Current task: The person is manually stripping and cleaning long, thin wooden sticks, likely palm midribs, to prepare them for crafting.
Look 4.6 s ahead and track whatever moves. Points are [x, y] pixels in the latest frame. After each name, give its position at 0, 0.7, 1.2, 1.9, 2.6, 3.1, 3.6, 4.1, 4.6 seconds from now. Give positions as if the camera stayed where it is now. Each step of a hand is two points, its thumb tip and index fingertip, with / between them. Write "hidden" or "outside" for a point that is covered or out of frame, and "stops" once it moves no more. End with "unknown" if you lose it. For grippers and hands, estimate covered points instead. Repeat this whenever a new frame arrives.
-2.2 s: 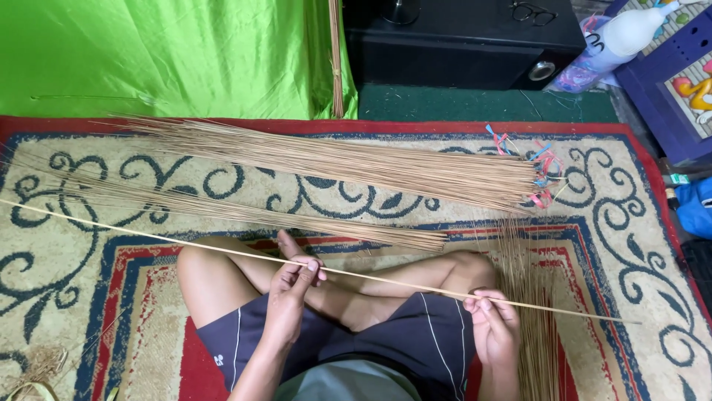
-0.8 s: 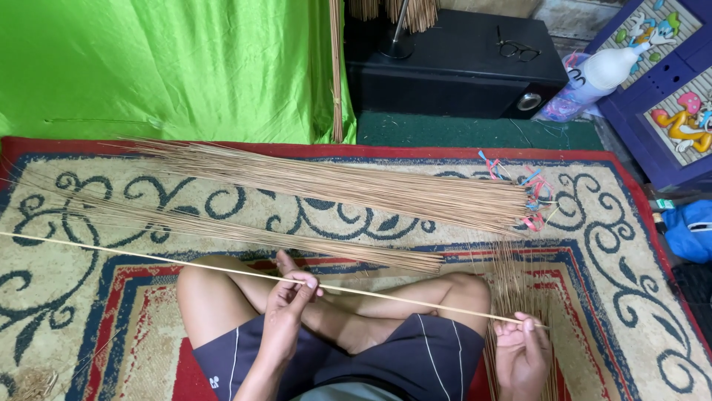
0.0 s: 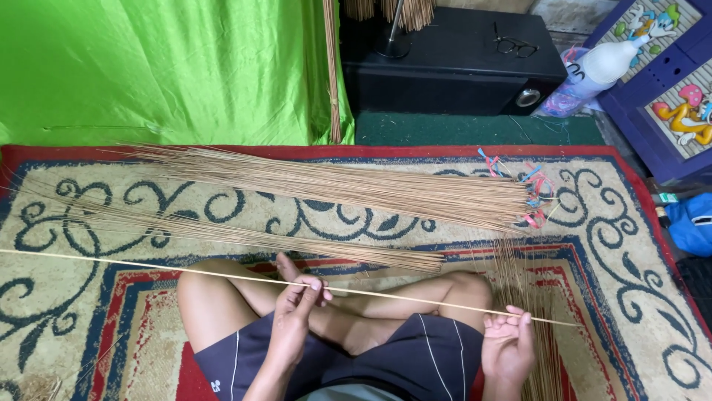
single long thin palm stick: [265, 280] [262, 277] [262, 279] [296, 282] [286, 277] [271, 274] [269, 274] [263, 276] [263, 274]
left hand: [315, 284]/[326, 287] [304, 284]/[313, 284] [304, 284]/[313, 284] [304, 282]/[314, 279] [287, 279]/[296, 271] stops
right hand: [527, 316]/[511, 306] [509, 324]/[510, 309] [512, 320]/[505, 310] [552, 321]/[541, 314] [550, 326]/[547, 318] [538, 337]/[545, 308] [541, 324]/[537, 310] [533, 326]/[536, 311] [501, 320]/[474, 328]

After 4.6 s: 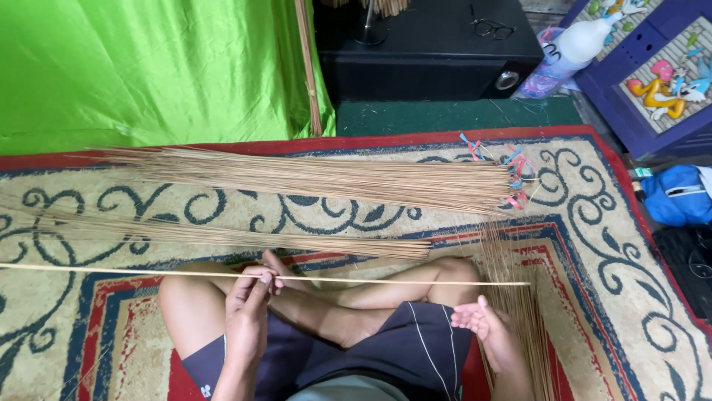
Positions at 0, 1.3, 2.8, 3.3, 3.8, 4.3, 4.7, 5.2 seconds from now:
single long thin palm stick: [239, 275] [257, 264] hidden hidden hidden hidden hidden hidden
left hand: [265, 277]/[275, 273] [263, 267]/[271, 262] [298, 242]/[291, 227] [300, 249]/[301, 242] [299, 246]/[300, 245] [299, 245]/[300, 243] [308, 246]/[309, 240] [310, 249]/[305, 242]
right hand: [484, 300]/[458, 310] [507, 289]/[509, 274] [427, 243]/[422, 241] [415, 247]/[413, 241] [404, 260]/[402, 244] [401, 259]/[399, 250] [402, 255]/[401, 252] [423, 240]/[424, 233]

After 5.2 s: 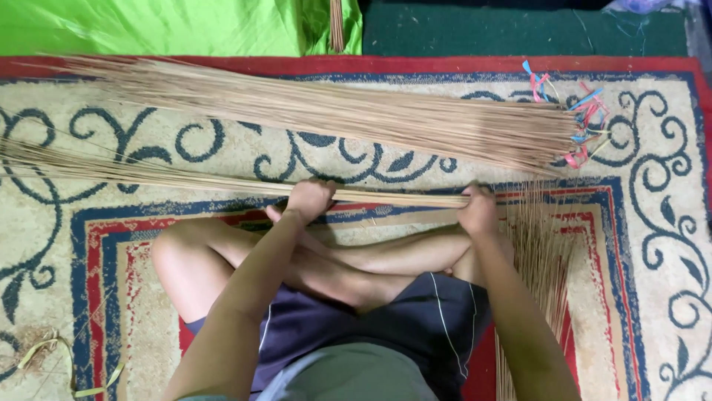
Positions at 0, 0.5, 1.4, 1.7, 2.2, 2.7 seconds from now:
small bundle of palm sticks: [256, 186] [263, 189] [260, 189] [262, 189] [253, 189] [238, 194]
right hand: [462, 205]/[463, 195] [497, 180]/[465, 180] [496, 179]/[459, 175] [497, 179]/[457, 177] [478, 178]/[444, 180] [403, 226]/[404, 194]

